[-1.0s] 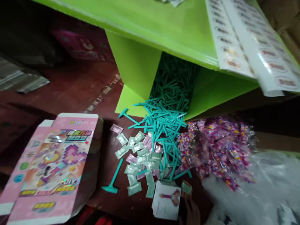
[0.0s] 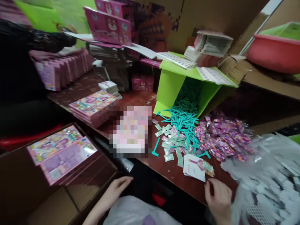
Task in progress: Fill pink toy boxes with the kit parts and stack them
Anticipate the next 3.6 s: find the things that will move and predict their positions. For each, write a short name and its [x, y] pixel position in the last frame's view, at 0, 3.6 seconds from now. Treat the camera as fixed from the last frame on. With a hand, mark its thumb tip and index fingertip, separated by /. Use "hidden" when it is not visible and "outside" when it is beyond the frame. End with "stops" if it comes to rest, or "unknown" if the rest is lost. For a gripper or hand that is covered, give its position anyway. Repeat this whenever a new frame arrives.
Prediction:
left hand: [131, 178]/[134, 177] [94, 134]/[114, 102]
right hand: [207, 183]/[207, 180] [175, 133]/[176, 120]

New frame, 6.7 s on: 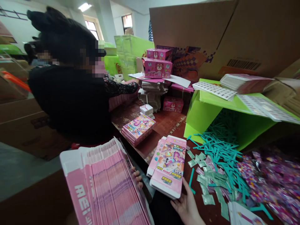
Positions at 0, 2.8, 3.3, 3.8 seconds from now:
small stack of flat pink toy boxes: [169, 164] [286, 44] [251, 70] [257, 72]
right hand: [183, 179]/[176, 183] outside/[284, 54] [291, 46]/[281, 58] [189, 161]/[182, 137]

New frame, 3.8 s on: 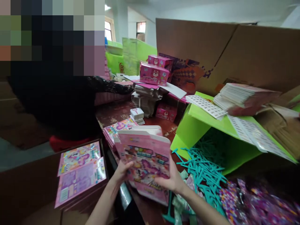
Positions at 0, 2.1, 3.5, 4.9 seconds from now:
thick stack of flat pink toy boxes: [145, 162] [138, 192] [144, 169] [144, 169]
left hand: [132, 161]/[133, 155] [130, 176]/[137, 177] [137, 201]/[146, 198] outside
right hand: [155, 185]/[158, 152] [159, 188]/[154, 187] outside unknown

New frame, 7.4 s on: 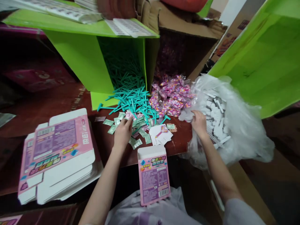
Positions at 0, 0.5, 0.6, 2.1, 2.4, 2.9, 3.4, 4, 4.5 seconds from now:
white plastic pegboard wand: hidden hidden hidden [182, 118] [171, 117] [173, 120] [185, 122] [194, 136] [194, 144]
bag of colourful beads: hidden hidden hidden hidden hidden hidden [174, 107] [185, 120] [184, 127]
teal T-shaped tool: hidden hidden hidden hidden hidden hidden [136, 138] [129, 130] [122, 133]
left hand: [132, 123]/[132, 118] [134, 128]/[136, 125] [136, 131]/[137, 127] [125, 110]/[123, 110] [123, 109]/[122, 108] [122, 108]/[120, 109] [144, 135]/[144, 140] [136, 129]/[131, 127] [129, 128]/[129, 130]
right hand: [193, 118]/[189, 113] [199, 121]/[202, 120] [198, 121]/[201, 120] [181, 103]/[179, 106] [166, 106]/[171, 105] [165, 110]/[167, 106] [184, 106]/[186, 107] [197, 116]/[198, 117] [195, 124]/[197, 124]

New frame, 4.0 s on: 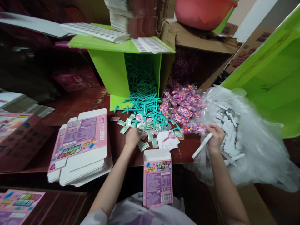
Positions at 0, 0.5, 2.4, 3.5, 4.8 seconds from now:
single pink toy box: [158, 178] [158, 178] [153, 179] [160, 185] [160, 185]
white plastic pegboard wand: [202, 146] [201, 153] [200, 169] [184, 175] [173, 147]
bag of colourful beads: [193, 129] [192, 135] [184, 146] [164, 157] [145, 150]
left hand: [145, 131]/[141, 129] [140, 129]/[140, 131] [148, 170]/[146, 170] [162, 162]/[158, 151] [140, 152]/[141, 152]
right hand: [206, 126]/[208, 127] [204, 134]/[206, 134] [199, 146]/[200, 153] [178, 144]/[178, 146] [174, 147]/[179, 139]

